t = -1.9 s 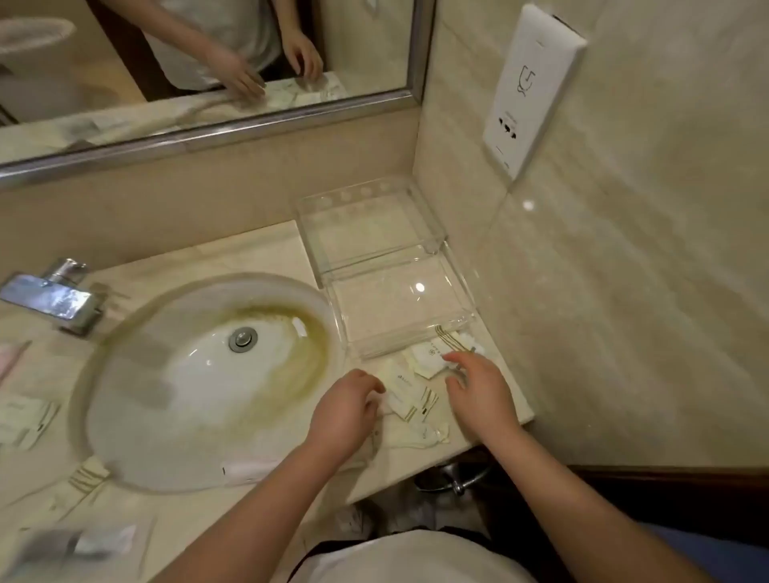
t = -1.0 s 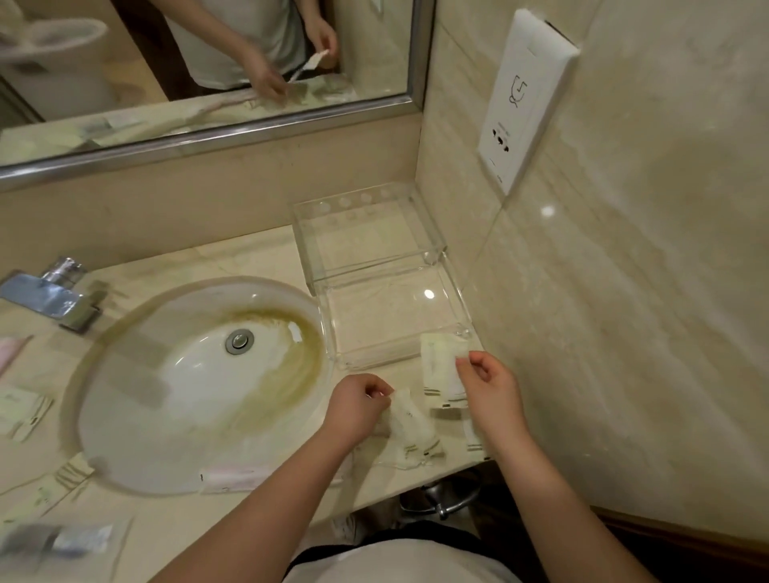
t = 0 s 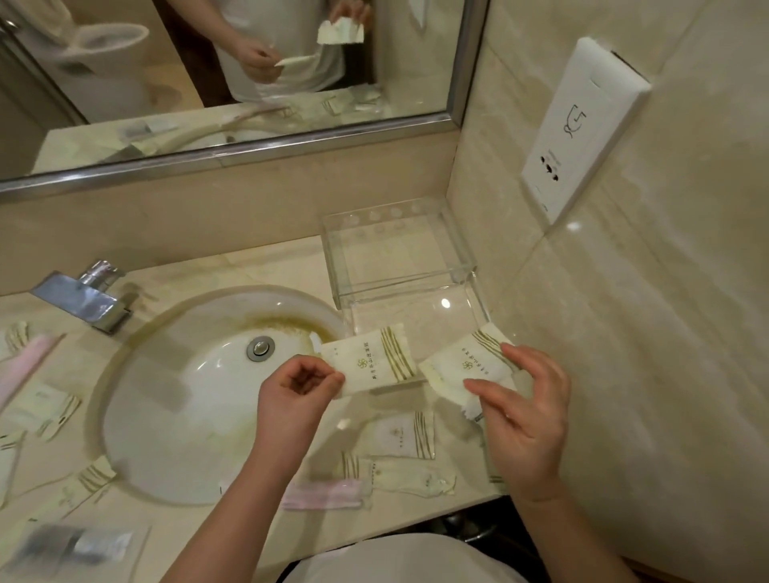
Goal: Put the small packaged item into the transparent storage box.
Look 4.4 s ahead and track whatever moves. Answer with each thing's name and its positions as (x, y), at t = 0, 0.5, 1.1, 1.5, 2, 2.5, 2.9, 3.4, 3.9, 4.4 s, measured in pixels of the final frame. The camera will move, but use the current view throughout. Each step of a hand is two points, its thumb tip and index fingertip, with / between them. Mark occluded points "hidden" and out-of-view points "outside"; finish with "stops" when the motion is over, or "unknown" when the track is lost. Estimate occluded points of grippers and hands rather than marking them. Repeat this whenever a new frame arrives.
small cream striped sachet: (368, 359) (383, 344) (392, 347) stops
small cream striped sachet: (469, 364) (461, 362) (449, 333) (434, 338) (444, 336) stops
small white and cream striped sachet: (399, 435) (399, 435) (399, 435) (399, 435) (399, 435) (399, 435) (414, 431) (414, 411) (401, 384) (386, 348)
small white and cream striped sachet: (498, 465) (498, 465) (498, 465) (498, 465) (498, 465) (500, 445) (501, 430) (503, 435) (489, 393) (467, 362)
left hand: (339, 378)/(331, 377) (357, 346)/(365, 339) (363, 347)/(369, 342) (366, 367)/(378, 351) (411, 373)/(404, 349) (388, 414)/(395, 401) (393, 444)/(397, 414) (401, 415)/(402, 397) (384, 387)/(392, 377) (361, 344)/(374, 339)
right hand: (480, 379)/(470, 376) (477, 377)/(471, 363) (472, 342)/(463, 335) (453, 345)/(444, 341) (440, 352)/(434, 340) (495, 375)/(484, 362) (503, 433)/(517, 405) (491, 452)/(533, 419) (481, 416)/(484, 414) (489, 385)/(481, 354)

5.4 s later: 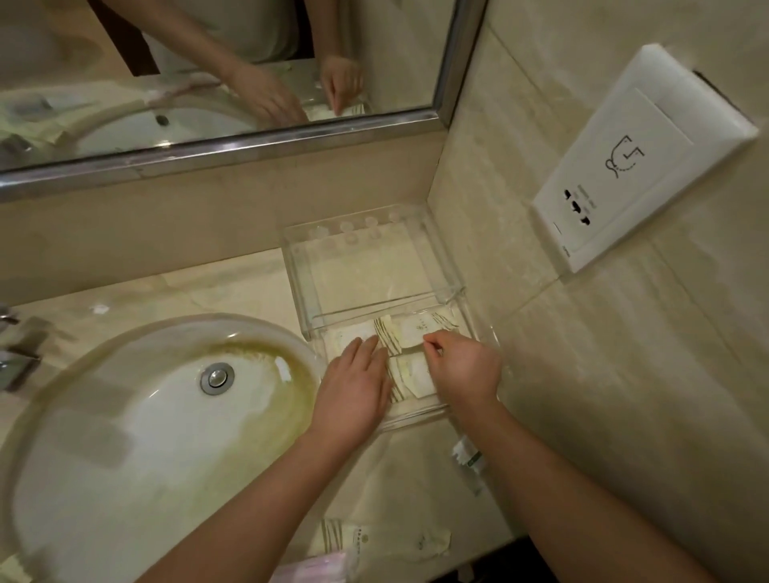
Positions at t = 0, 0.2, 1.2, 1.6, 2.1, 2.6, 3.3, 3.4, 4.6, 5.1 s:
long cream striped packet: (387, 540) (387, 540) (387, 540) (415, 540) (392, 483) (334, 473) (373, 390) (383, 383) (387, 389) (387, 389)
small white packet with dark label: (467, 456) (467, 456) (470, 452) (472, 450) (469, 448) (443, 452) (456, 463) (463, 455) (364, 340) (356, 342)
left hand: (387, 378)/(382, 351) (391, 387)/(380, 351) (384, 453)/(394, 433) (396, 556)/(401, 510) (388, 502)/(379, 506) (323, 455)/(332, 457) (363, 399)/(355, 401) (375, 396)/(369, 397) (378, 413)/(388, 400) (371, 421)/(381, 414)
right hand: (428, 341)/(429, 340) (417, 350)/(423, 340) (465, 419)/(461, 386) (481, 475)/(474, 445) (470, 480)/(471, 441) (454, 467)/(444, 426) (456, 448)/(468, 453) (467, 443)/(473, 443) (378, 338)/(383, 322) (371, 333)/(386, 321)

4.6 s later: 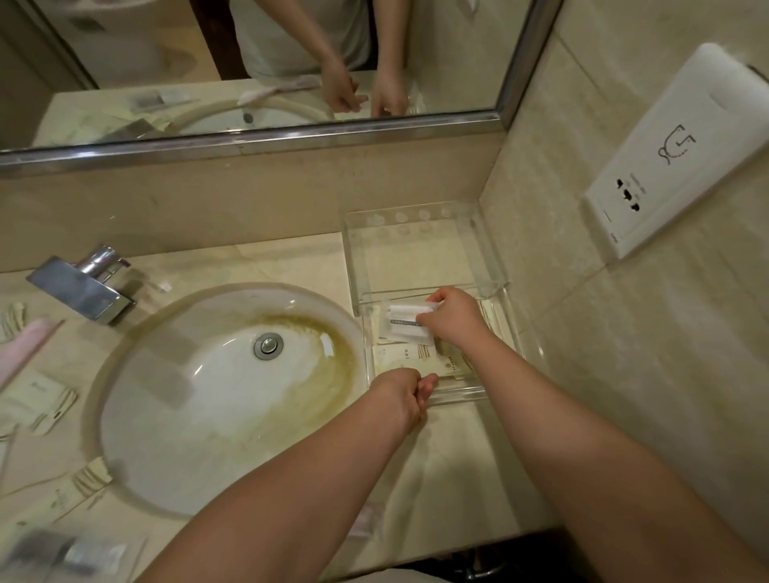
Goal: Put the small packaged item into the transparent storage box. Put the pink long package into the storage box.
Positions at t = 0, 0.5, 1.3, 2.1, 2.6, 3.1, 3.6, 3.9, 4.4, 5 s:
long pink package: (364, 523) (364, 523) (253, 513) (115, 479) (247, 448) (459, 426) (503, 403) (501, 396) (504, 372) (493, 341)
clear packet with dark razor: (72, 554) (72, 554) (72, 554) (96, 557) (165, 459) (356, 379) (453, 338) (452, 343) (435, 340) (440, 339)
left hand: (414, 388)/(424, 380) (407, 391)/(417, 386) (185, 503)/(203, 488) (50, 557)/(57, 533) (129, 481)/(107, 486) (323, 388)/(321, 394) (407, 343)/(419, 337) (413, 360)/(421, 326) (461, 404)/(451, 371) (438, 372)/(428, 336)
right hand: (421, 319)/(427, 305) (415, 314)/(429, 305) (282, 512)/(285, 509) (120, 487)/(134, 485) (237, 446)/(255, 449) (449, 416)/(451, 414) (488, 396)/(492, 397) (486, 392)/(491, 387) (489, 372)/(492, 369) (486, 341)/(489, 341)

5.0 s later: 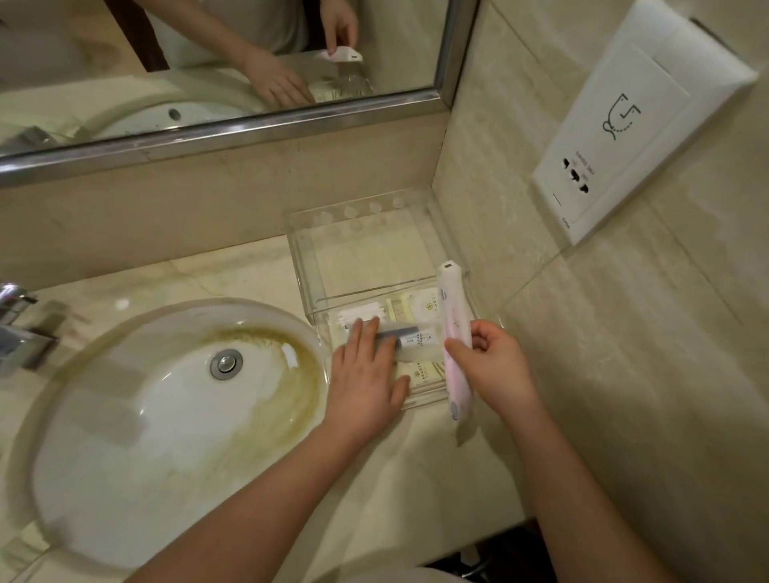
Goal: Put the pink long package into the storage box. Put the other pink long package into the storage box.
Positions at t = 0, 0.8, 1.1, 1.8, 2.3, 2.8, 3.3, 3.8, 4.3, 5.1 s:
long pink package: (455, 340) (394, 357) (397, 376) (403, 317) (396, 308) (387, 314) (395, 303) stops
long pink package: outside outside outside outside outside outside outside outside outside (252, 376)
long cream striped packet: (23, 551) (23, 551) (23, 551) (23, 551) (23, 551) (23, 551) (23, 551) (23, 551) outside (365, 445)
left hand: (403, 376)/(390, 339) (375, 307)/(399, 330) (409, 335)/(417, 341) (369, 320)/(377, 321) (340, 326)/(354, 327) (384, 358)/(366, 324) (146, 424)/(142, 388) outside outside (204, 455)/(214, 457)
right hand: (448, 340)/(452, 339) (405, 339)/(389, 349) (407, 371)/(395, 371) (444, 325)/(440, 318) (437, 300)/(446, 289) (415, 325)/(412, 312) (193, 401)/(191, 379) outside outside (362, 468)/(348, 458)

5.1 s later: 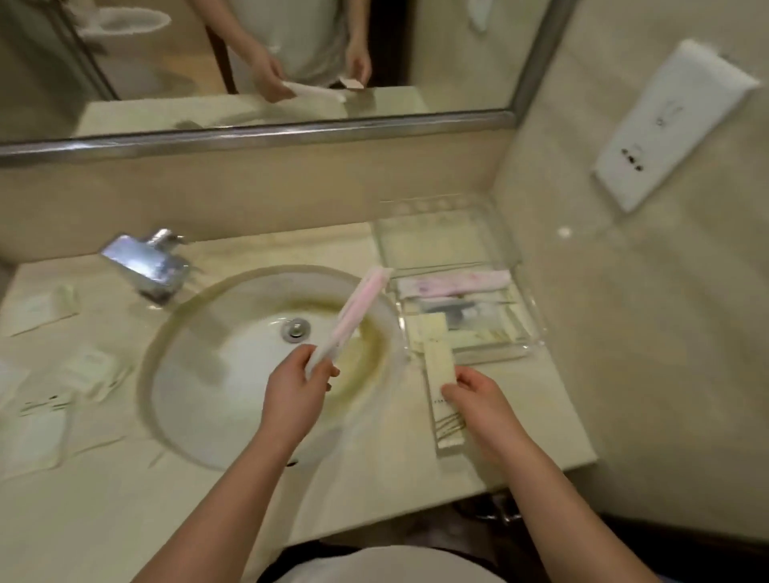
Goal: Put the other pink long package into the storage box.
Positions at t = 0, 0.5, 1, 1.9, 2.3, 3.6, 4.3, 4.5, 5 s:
long pink package: (348, 320) (429, 313) (431, 301) (465, 301) (458, 314) (454, 341) (453, 306) stops
long cream striped packet: (441, 381) (505, 365) (460, 347) (460, 339) stops
left hand: (325, 361)/(333, 363) (414, 346)/(421, 347) (403, 329)/(411, 328) (413, 300)/(438, 274) (418, 293)/(427, 292) (467, 329)/(464, 335) (410, 297)/(412, 293) (408, 301)/(401, 295) (408, 302)/(400, 295)
right hand: (443, 393)/(431, 384) (513, 377)/(501, 358) (492, 326)/(473, 331) (501, 286)/(493, 284) (498, 310)/(501, 298) (501, 306)/(504, 311) (516, 301)/(511, 306) stops

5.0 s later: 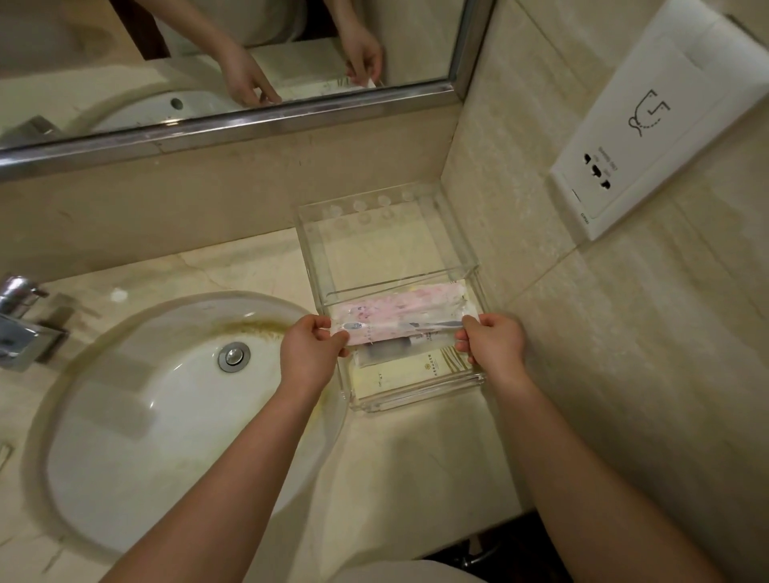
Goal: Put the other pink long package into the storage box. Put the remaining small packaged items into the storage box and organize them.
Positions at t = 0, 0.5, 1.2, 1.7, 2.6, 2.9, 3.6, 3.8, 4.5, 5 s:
long pink package: (401, 322) (400, 319) (399, 322) (405, 320) (406, 314) (404, 309) (422, 293) (422, 293) (422, 293) hidden
left hand: (340, 335)/(331, 326) (341, 330)/(331, 322) (346, 328)/(334, 310) (362, 364)/(372, 330) (348, 384)/(358, 334) (342, 379)/(352, 332) (163, 487)/(151, 438) (10, 565)/(4, 516) outside outside
right hand: (469, 321)/(464, 327) (467, 315)/(461, 321) (470, 320)/(462, 330) (471, 337)/(479, 315) (422, 345)/(418, 311) (419, 348)/(414, 313) (222, 444)/(216, 399) (103, 495)/(93, 450) outside outside

